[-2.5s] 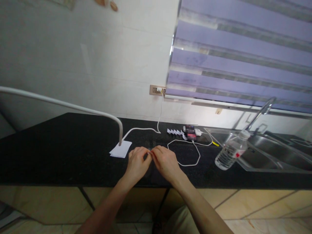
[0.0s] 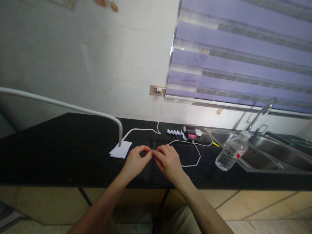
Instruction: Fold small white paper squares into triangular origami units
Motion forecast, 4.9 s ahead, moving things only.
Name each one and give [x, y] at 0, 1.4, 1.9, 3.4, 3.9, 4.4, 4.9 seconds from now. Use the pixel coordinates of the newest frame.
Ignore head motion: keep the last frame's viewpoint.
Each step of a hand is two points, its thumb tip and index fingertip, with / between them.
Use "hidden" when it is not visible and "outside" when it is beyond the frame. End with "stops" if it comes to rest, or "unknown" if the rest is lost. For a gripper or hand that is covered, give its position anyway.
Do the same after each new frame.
folded white paper piece: [152, 152] [153, 151] [153, 153] [155, 156] [155, 155] [157, 156] [157, 157]
right hand: [155, 156]/[153, 153] [154, 155]/[154, 156] [155, 155]/[155, 156] [157, 155]/[157, 157] [159, 153]/[159, 156] [159, 153]/[157, 151] [158, 154]/[157, 157]

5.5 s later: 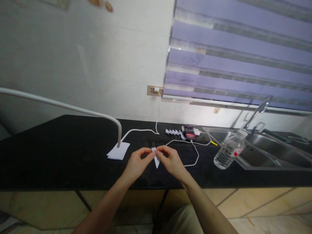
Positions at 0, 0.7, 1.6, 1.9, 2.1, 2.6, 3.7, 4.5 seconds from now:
folded white paper piece: [156, 157] [157, 153] [158, 151] [158, 150] [158, 149] [156, 154] [154, 153] [151, 154]
left hand: [154, 153]/[154, 154] [154, 155]/[156, 155] [153, 155]/[154, 158] [154, 156]/[157, 158] [154, 155]/[156, 157] [152, 158]/[154, 163] [148, 155]/[152, 154] [153, 154]/[154, 153]
right hand: [157, 152]/[155, 153] [159, 146]/[158, 149] [160, 146]/[159, 146] [158, 150]/[156, 152] [157, 153]/[156, 156] [157, 151]/[155, 155] [161, 151]/[157, 148] [159, 152]/[158, 152]

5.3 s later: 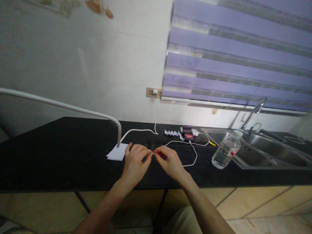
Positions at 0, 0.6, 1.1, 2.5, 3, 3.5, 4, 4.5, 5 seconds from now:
folded white paper piece: [153, 153] [154, 154] [147, 162] [148, 161] [149, 160] [151, 157] [152, 157] [151, 161] [150, 157]
right hand: [157, 155]/[154, 155] [157, 155]/[155, 157] [152, 152]/[151, 154] [153, 151]/[152, 155] [153, 150]/[152, 154] [154, 149]/[153, 153] [153, 151]/[151, 155] [153, 152]/[152, 155] [154, 148]/[150, 156]

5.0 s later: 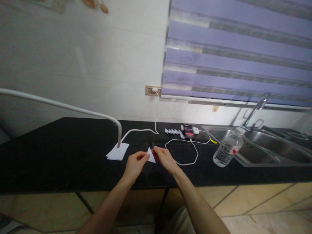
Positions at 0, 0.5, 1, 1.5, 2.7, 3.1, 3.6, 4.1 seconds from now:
left hand: [150, 155]/[150, 156] [151, 153]/[151, 155] [148, 152]/[149, 156] [150, 154]/[151, 156] [150, 153]/[151, 149] [151, 153]/[152, 151] stops
right hand: [154, 148]/[151, 156] [152, 153]/[153, 159] [155, 153]/[155, 159] [154, 155]/[152, 155] stops

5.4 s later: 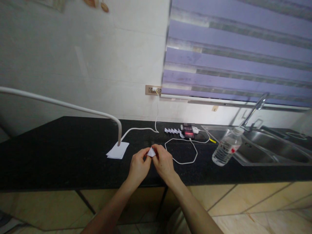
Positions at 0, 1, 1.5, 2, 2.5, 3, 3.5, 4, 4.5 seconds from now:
left hand: [150, 154]/[153, 149] [150, 153]/[154, 152] [151, 155]/[152, 162] [151, 153]/[154, 154] [150, 155]/[154, 152] [150, 152]/[154, 150] [152, 154]/[152, 148] [151, 151]/[149, 152] [149, 150]/[147, 154]
right hand: [154, 153]/[151, 148] [154, 154]/[151, 146] [152, 154]/[149, 148] [154, 155]/[149, 152] [154, 157]/[149, 153] [157, 156]/[148, 153] [155, 151]/[152, 145] [154, 152]/[150, 155] [151, 155]/[150, 155]

